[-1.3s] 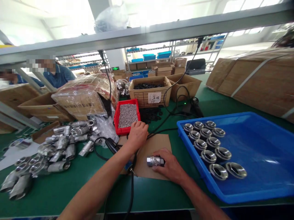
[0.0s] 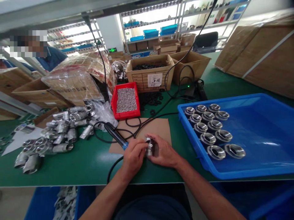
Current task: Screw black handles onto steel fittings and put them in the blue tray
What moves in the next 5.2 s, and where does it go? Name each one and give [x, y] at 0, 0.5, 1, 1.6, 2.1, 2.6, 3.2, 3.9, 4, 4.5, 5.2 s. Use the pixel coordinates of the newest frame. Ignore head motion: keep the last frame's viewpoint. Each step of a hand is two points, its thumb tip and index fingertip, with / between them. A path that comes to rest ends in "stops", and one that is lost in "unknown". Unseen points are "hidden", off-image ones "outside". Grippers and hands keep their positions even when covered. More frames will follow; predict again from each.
left hand: [144, 148]/[149, 146] [146, 152]/[150, 154] [147, 151]/[147, 142] [144, 151]/[145, 144] [147, 150]/[147, 143] [147, 150]/[146, 142] stops
right hand: [150, 156]/[147, 135] [151, 156]/[146, 135] [150, 157]/[146, 136] [150, 157]/[146, 135] [150, 157]/[145, 135] [140, 119]/[135, 111] [124, 102]/[126, 99] [120, 107]/[122, 105] [119, 105]/[121, 103] [139, 120]/[138, 120] [145, 146]/[148, 145]

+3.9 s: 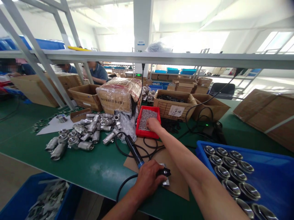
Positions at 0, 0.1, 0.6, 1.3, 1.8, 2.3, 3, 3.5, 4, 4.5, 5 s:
right hand: [145, 125]/[146, 124] [144, 123]/[146, 122] [163, 144]/[162, 143] [166, 171]/[168, 171] [162, 144]/[161, 139] [146, 123]/[149, 121] [166, 164]/[165, 163] [162, 167]/[165, 168] [160, 152]/[161, 150] [145, 124]/[147, 122] [152, 125]/[150, 125]

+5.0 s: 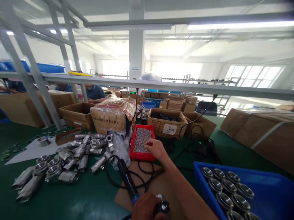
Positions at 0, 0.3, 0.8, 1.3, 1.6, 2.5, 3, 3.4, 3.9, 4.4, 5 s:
black and blue electric screwdriver: [128, 180] [128, 180] [128, 180] [128, 180] [128, 180] [135, 174] [157, 175] [161, 179] [157, 179] [158, 177] [156, 177]
steel valve fitting: [162, 206] [163, 211] [162, 213] [162, 212] [163, 212] [165, 210] stops
left hand: [161, 216]/[161, 203] [162, 215]/[162, 203] [162, 215]/[162, 206] [162, 215]/[162, 205] [162, 213]/[163, 205] [141, 175]/[140, 166] [159, 187]/[162, 171] [166, 195]/[169, 180] [163, 196]/[167, 181] [157, 189]/[164, 175] [160, 193]/[166, 177]
right hand: [146, 146]/[145, 146] [159, 178]/[156, 175] [161, 208]/[160, 209] [159, 206]/[161, 201] [164, 216]/[161, 200] [164, 218]/[163, 201] [165, 218]/[162, 201] [164, 217]/[162, 201] [164, 217]/[161, 200] [164, 218]/[163, 202] [164, 215]/[161, 201]

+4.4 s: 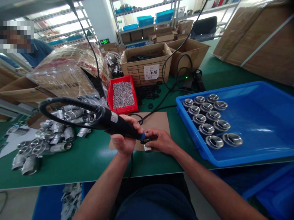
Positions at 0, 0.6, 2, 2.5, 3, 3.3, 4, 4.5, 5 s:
black and blue electric screwdriver: [119, 125] [119, 125] [122, 129] [120, 122] [124, 124] [122, 123] [119, 122] [124, 121] [121, 123]
left hand: [110, 139]/[130, 120] [116, 140]/[133, 121] [128, 145]/[140, 124] [105, 142]/[132, 118] [128, 138]/[133, 117] [141, 133]/[126, 113] [114, 139]/[132, 118] [122, 132]/[134, 119] [117, 139]/[136, 119]

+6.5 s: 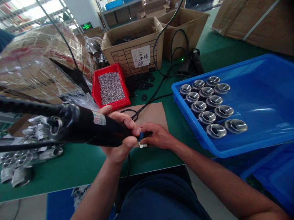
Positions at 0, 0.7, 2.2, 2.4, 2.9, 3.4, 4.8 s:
black and blue electric screwdriver: [99, 128] [96, 130] [88, 130] [88, 130] [89, 131] [87, 131] [89, 130]
left hand: [130, 143]/[120, 113] [100, 150]/[119, 120] [106, 146]/[113, 119] [104, 146]/[113, 120] [104, 144]/[114, 121] [104, 143]/[112, 121] [106, 141]/[114, 120]

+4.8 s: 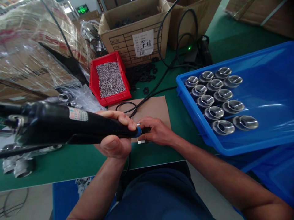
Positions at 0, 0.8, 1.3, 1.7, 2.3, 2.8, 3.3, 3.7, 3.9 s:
black and blue electric screwdriver: [83, 126] [86, 127] [85, 130] [44, 127] [46, 135] [65, 134] [68, 137] [82, 131] [79, 132]
left hand: [103, 140]/[112, 114] [108, 143]/[117, 112] [113, 142]/[118, 115] [63, 145]/[92, 112] [66, 159]/[98, 119] [76, 160]/[103, 119] [80, 161]/[105, 122] [95, 159]/[114, 118] [99, 151]/[112, 119]

